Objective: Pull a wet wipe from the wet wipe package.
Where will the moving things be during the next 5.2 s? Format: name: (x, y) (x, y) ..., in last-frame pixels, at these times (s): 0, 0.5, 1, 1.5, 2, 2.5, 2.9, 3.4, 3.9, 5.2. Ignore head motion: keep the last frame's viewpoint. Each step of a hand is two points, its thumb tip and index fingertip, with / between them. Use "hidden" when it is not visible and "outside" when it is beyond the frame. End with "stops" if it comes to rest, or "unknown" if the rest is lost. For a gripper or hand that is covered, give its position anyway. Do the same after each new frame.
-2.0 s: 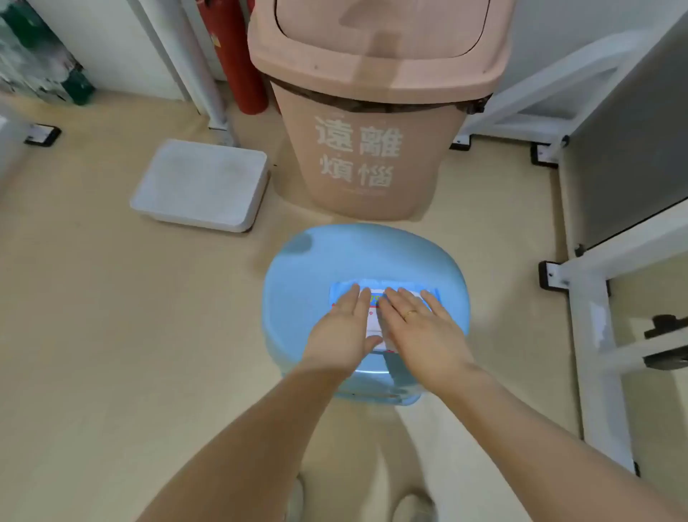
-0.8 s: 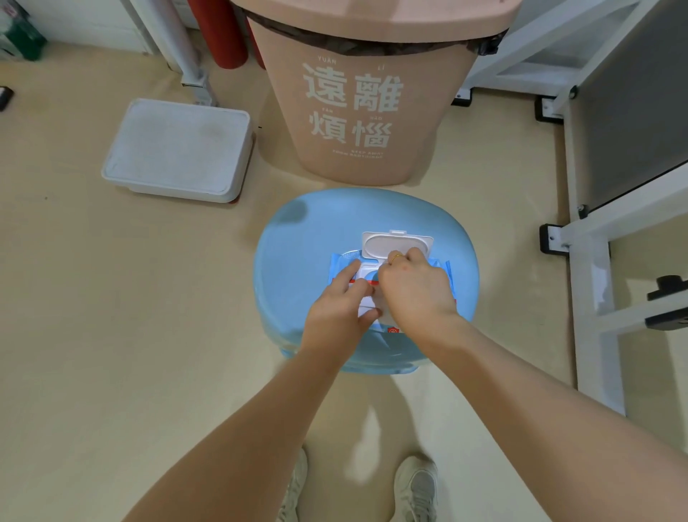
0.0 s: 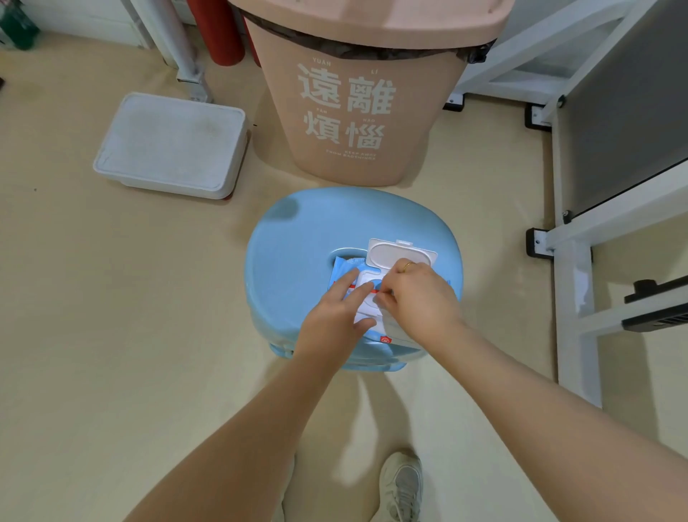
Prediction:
blue and white wet wipe package: (381, 302) (385, 301) (381, 299) (378, 300) (394, 298) (394, 298) (394, 298) (394, 298) (394, 298) (377, 293)
white wet wipe: hidden hidden hidden (390, 275) (437, 259) (417, 288) (405, 276) (391, 283) (305, 321) (340, 347)
white wet wipe: hidden hidden hidden hidden (494, 252) (455, 258) (429, 263) (433, 276) (483, 282) hidden
left hand: (369, 315)/(371, 276) (363, 317)/(362, 276) (364, 313)/(364, 275) (357, 309)/(355, 279) (379, 262)/(383, 223) (397, 252)/(416, 263) (380, 269)/(381, 280) (376, 275)/(379, 275) (279, 271)/(286, 272) (362, 285)/(389, 272)
right hand: (379, 285)/(380, 282) (396, 280)/(395, 289) (391, 279)/(382, 282) (423, 256)/(422, 257) (470, 246)/(458, 245) (424, 266)/(423, 271) (442, 257)/(449, 261) (448, 264)/(448, 266) (499, 270)/(492, 260) (400, 278)/(396, 243)

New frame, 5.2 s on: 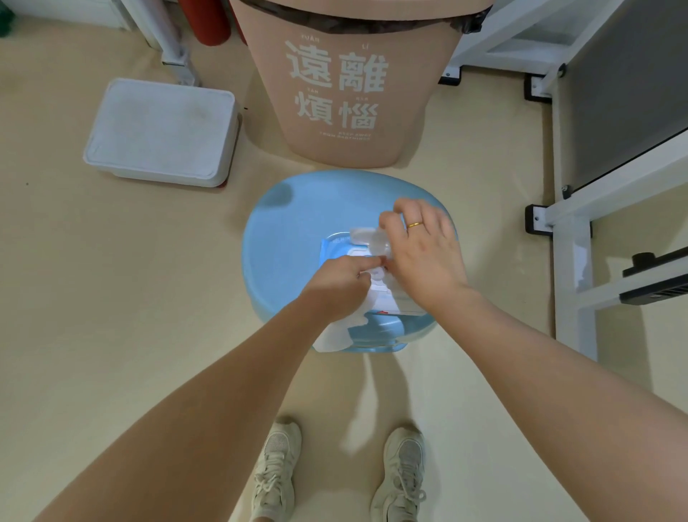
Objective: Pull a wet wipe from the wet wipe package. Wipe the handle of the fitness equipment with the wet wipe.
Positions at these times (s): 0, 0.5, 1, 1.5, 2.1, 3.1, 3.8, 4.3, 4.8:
white wet wipe: (340, 330) (313, 326) (377, 303) hidden hidden hidden hidden hidden hidden
left hand: (359, 269)/(386, 255) (321, 277)/(343, 277) (402, 185)/(419, 175) unknown
right hand: (397, 261)/(391, 226) (402, 320)/(393, 296) (380, 311)/(390, 308) unknown

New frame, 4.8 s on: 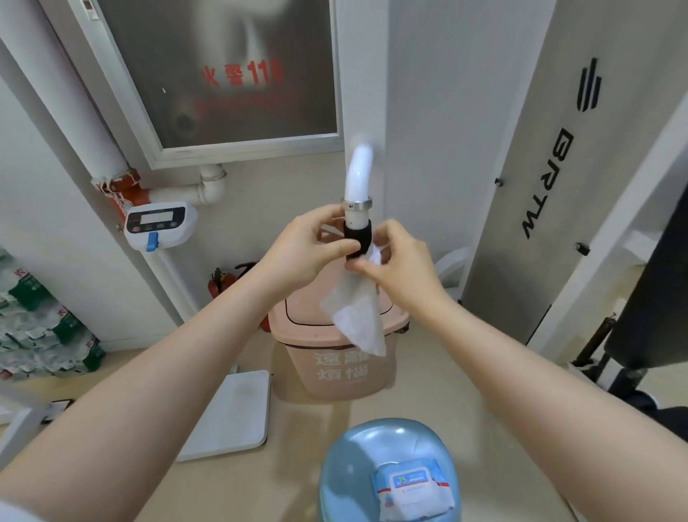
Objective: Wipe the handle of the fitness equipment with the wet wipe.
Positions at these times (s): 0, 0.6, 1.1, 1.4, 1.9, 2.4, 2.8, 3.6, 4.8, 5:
white wet wipe: (358, 305) (355, 276) (372, 309) (378, 299) (375, 318) (384, 272) (353, 295) (394, 350) (363, 255) (367, 266)
left hand: (356, 245)/(365, 213) (347, 241)/(356, 209) (363, 247)/(363, 210) (374, 248)/(374, 213) (376, 248)/(372, 227) (355, 244)/(345, 223) (314, 238)/(317, 221) (359, 234)/(367, 222) (341, 245)/(307, 205) (342, 247)/(312, 210)
right hand: (343, 260)/(365, 247) (352, 241)/(343, 225) (358, 274)/(351, 257) (368, 259)/(359, 235) (373, 288)/(368, 259) (393, 236)/(370, 219) (358, 272)/(345, 271) (384, 328)/(390, 327) (360, 237)/(332, 237) (353, 248)/(343, 244)

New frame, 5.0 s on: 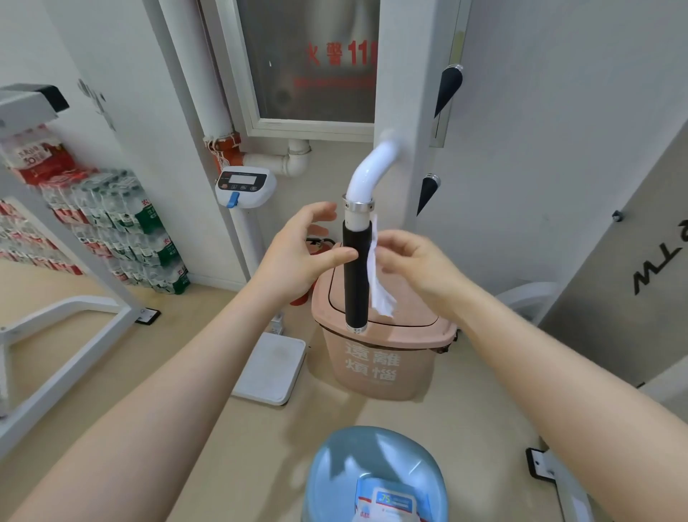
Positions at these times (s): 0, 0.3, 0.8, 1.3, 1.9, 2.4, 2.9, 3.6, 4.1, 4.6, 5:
white wet wipe: (377, 274) (349, 281) (358, 339) (365, 315) (378, 292) hidden hidden (380, 320) (398, 271) (417, 332) (468, 275)
left hand: (353, 248)/(336, 203) (351, 247)/(355, 224) (354, 254)/(357, 239) (366, 259)/(368, 248) (351, 251)/(370, 243) (312, 251)/(332, 227) (334, 258)/(355, 240) (362, 247)/(363, 238) (382, 261)/(368, 231) (388, 260)/(361, 214) (433, 239)/(449, 201)
right hand: (369, 253)/(358, 246) (343, 251)/(342, 230) (341, 319)/(341, 290) (352, 295)/(361, 279) (395, 258)/(389, 256) (381, 335)/(370, 325) (397, 358)/(389, 357) (376, 290)/(353, 295) (393, 270)/(359, 252) (417, 302)/(396, 304) (476, 245)/(466, 260)

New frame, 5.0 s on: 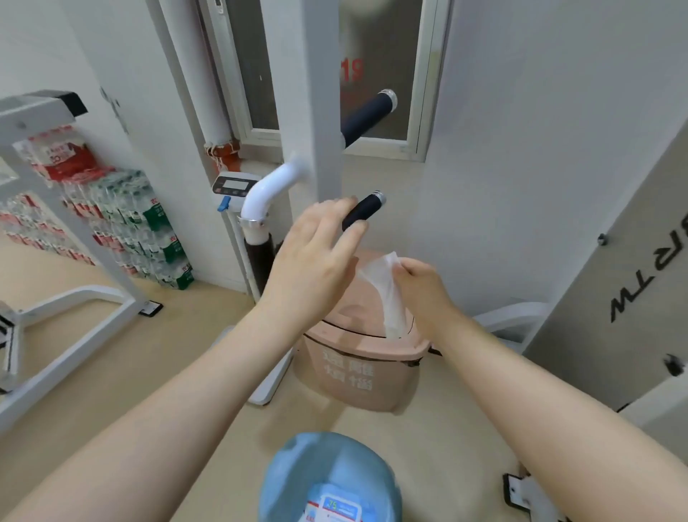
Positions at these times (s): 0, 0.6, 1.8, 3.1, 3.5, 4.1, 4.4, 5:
white wet wipe: (387, 291) (376, 208) (384, 204) hidden (345, 232) (365, 215) (374, 207) (370, 215)
left hand: (336, 254)/(350, 220) (319, 234)/(329, 175) (320, 236)/(331, 177) unknown
right hand: (398, 262)/(383, 276) (360, 232)/(340, 238) (366, 222)/(344, 211) unknown

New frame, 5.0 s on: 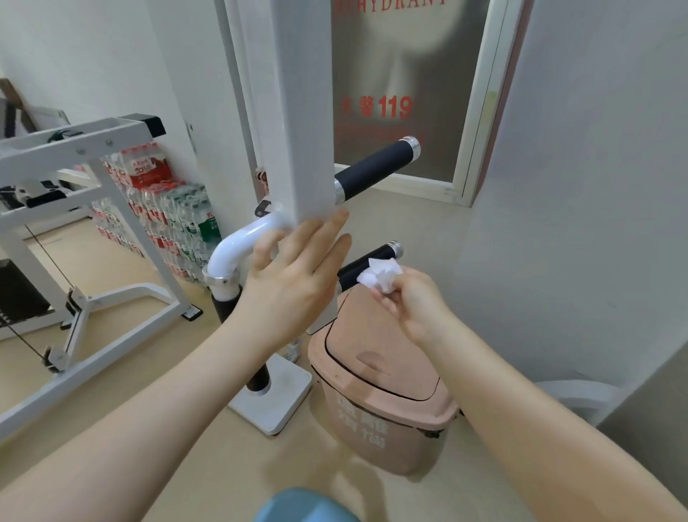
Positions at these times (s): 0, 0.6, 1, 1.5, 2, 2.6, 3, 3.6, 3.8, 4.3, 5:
white wet wipe: (380, 274) (374, 170) (377, 144) (350, 156) (390, 161) (415, 195) (393, 190) (387, 189) (357, 194) (358, 158) (359, 155)
left hand: (318, 258)/(335, 237) (318, 213)/(322, 133) (307, 209)/(314, 141) (309, 205)/(317, 142) (311, 199)/(324, 146) stops
right hand: (385, 289)/(378, 266) (401, 192)/(371, 159) (383, 183)/(358, 158) (402, 184)/(356, 159) (408, 175)/(388, 141) (425, 204)/(417, 181) (390, 181)/(391, 171) (386, 182)/(389, 174) (360, 180)/(363, 179) (391, 164)/(366, 161) (401, 163)/(379, 159)

